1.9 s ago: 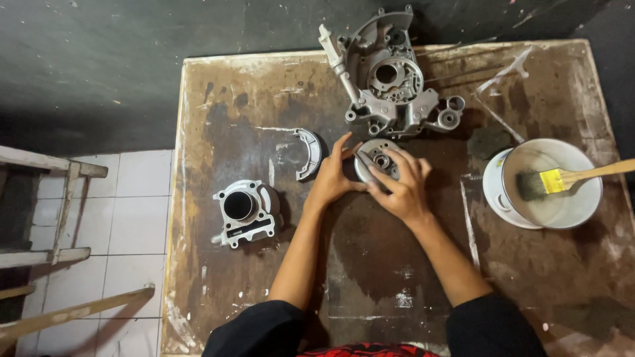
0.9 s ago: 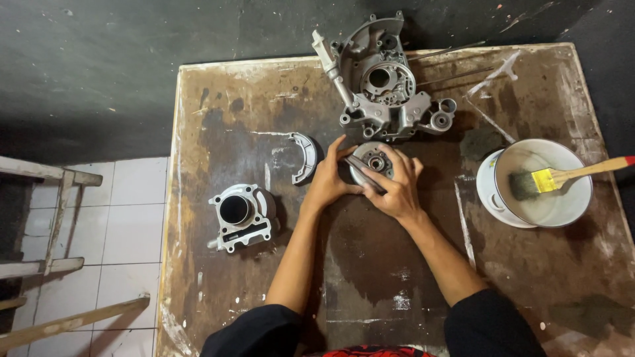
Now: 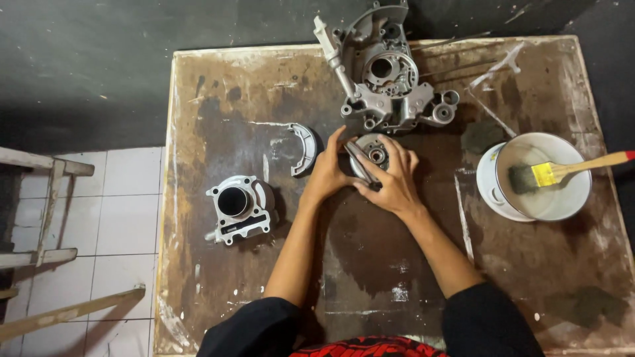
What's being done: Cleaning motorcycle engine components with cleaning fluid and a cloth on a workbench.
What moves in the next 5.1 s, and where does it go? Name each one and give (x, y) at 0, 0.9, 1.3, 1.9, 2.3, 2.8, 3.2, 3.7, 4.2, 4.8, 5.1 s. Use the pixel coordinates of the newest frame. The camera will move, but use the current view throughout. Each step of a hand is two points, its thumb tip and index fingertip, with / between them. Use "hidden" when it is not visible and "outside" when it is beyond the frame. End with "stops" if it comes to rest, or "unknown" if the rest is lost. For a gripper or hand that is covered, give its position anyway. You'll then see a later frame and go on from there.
folded grey cleaning cloth: (360, 163) (495, 154) (502, 178) (529, 164) (522, 175) (516, 176) (398, 160) (387, 171) (381, 176) (373, 181) (378, 177)
right hand: (357, 183)/(360, 158) (499, 168)/(506, 163) (502, 190)/(508, 179) (530, 161)/(539, 160) (512, 183)/(520, 174) (513, 174)/(524, 169) (406, 161)/(402, 149) (381, 187)/(384, 167) (376, 188)/(380, 168) (378, 182)/(374, 174) (384, 172)/(385, 165)

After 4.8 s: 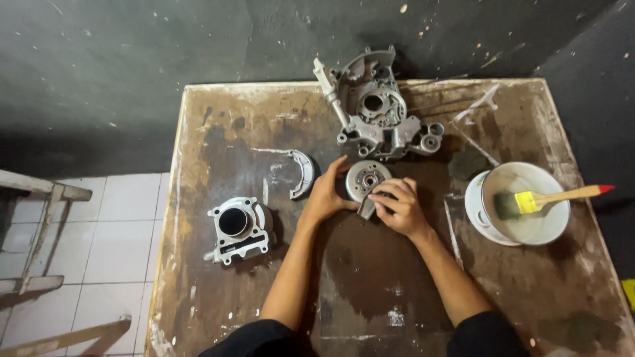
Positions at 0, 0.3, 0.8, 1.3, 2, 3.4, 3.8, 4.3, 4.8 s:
folded grey cleaning cloth: (369, 205) (374, 202) (362, 206) (364, 208) (354, 197) (354, 189) (366, 198) (381, 193) (384, 183)
right hand: (374, 206)/(370, 199) (380, 197)/(380, 190) (368, 210)/(366, 200) (367, 211)/(372, 196) (360, 219)/(358, 192) (360, 212)/(359, 184) (371, 204)/(373, 195) (370, 202)/(381, 183) (378, 194)/(383, 173)

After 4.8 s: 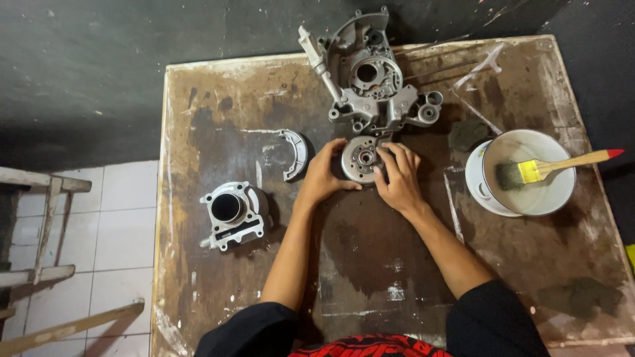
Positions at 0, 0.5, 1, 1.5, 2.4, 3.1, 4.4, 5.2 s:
folded grey cleaning cloth: (381, 159) (379, 154) (378, 151) (379, 159) (378, 157) (380, 165) (369, 175) (380, 164)
right hand: (375, 170)/(379, 148) (369, 176)/(378, 157) (362, 180)/(377, 147) (359, 186)/(372, 155) (357, 189)/(375, 149) (363, 182)/(377, 161) (361, 190)/(366, 172) (372, 177)/(369, 174)

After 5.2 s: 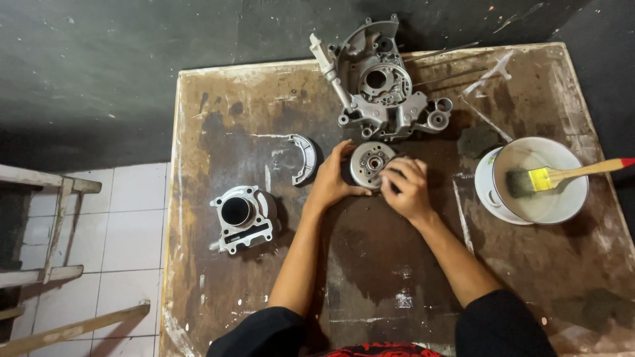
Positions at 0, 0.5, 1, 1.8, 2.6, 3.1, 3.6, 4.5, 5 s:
folded grey cleaning cloth: (390, 169) (389, 168) (391, 160) (393, 155) (394, 157) (392, 167) (385, 178) (370, 185) (388, 182)
right hand: (381, 181)/(379, 179) (380, 183)/(379, 179) (375, 195)/(384, 181) (378, 192)/(387, 168) (378, 192)/(386, 169) (380, 192)/(385, 173) (375, 191)/(384, 172) (364, 196)/(365, 171) (381, 192)/(378, 175)

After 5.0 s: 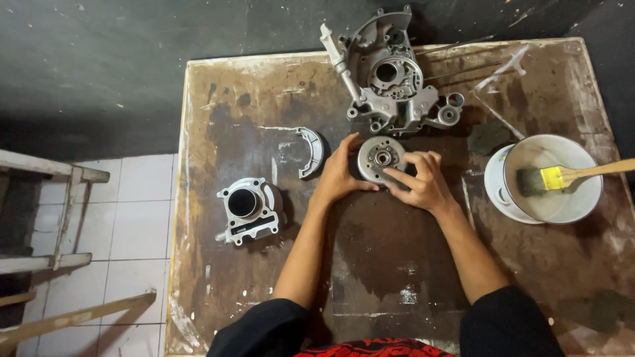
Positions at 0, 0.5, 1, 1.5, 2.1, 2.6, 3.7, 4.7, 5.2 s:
folded grey cleaning cloth: (397, 177) (401, 162) (402, 146) (380, 153) stops
left hand: (377, 189)/(357, 132) (377, 189)/(359, 132) (377, 190)/(359, 133) (374, 180)/(360, 133) (372, 178)/(360, 134) (374, 179)/(359, 135) (370, 174)/(360, 135) (368, 175)/(360, 134) (374, 179)/(356, 132)
right hand: (390, 187)/(387, 169) (399, 174)/(402, 157) (386, 181)/(394, 152) (369, 181)/(378, 152) (367, 172)/(377, 153) (364, 173)/(374, 157) (364, 172)/(374, 152) (361, 177)/(372, 158) (367, 169)/(378, 151)

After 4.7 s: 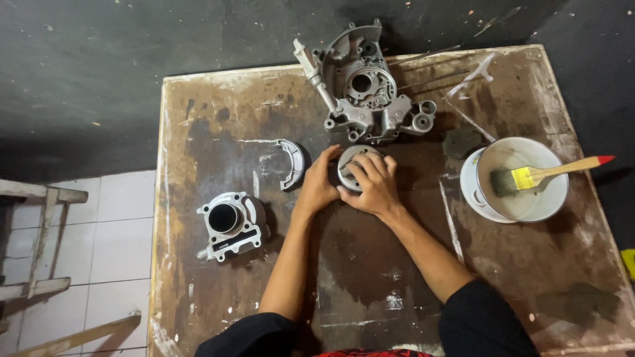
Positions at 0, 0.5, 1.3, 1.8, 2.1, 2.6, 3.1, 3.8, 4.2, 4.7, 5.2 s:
folded grey cleaning cloth: (355, 162) (356, 159) (366, 157) (366, 156) (362, 156) (362, 154) (367, 154) (367, 150) (361, 152) (380, 168) (492, 182)
left hand: (347, 184)/(337, 145) (353, 188)/(333, 143) (358, 195)/(339, 145) (357, 194)/(342, 146) (356, 195)/(343, 148) (351, 187)/(344, 148) (352, 192)/(343, 149) (351, 190)/(344, 150) (349, 187)/(344, 149) (357, 200)/(343, 149) (356, 200)/(343, 151)
right hand: (340, 187)/(350, 168) (345, 179)/(356, 161) (356, 169)/(364, 158) (348, 175)/(357, 161) (348, 174)/(357, 162) (343, 187)/(351, 164) (350, 173)/(364, 157) (351, 177)/(360, 157) (347, 193)/(348, 176) (378, 169)/(380, 166) (488, 187)/(499, 180)

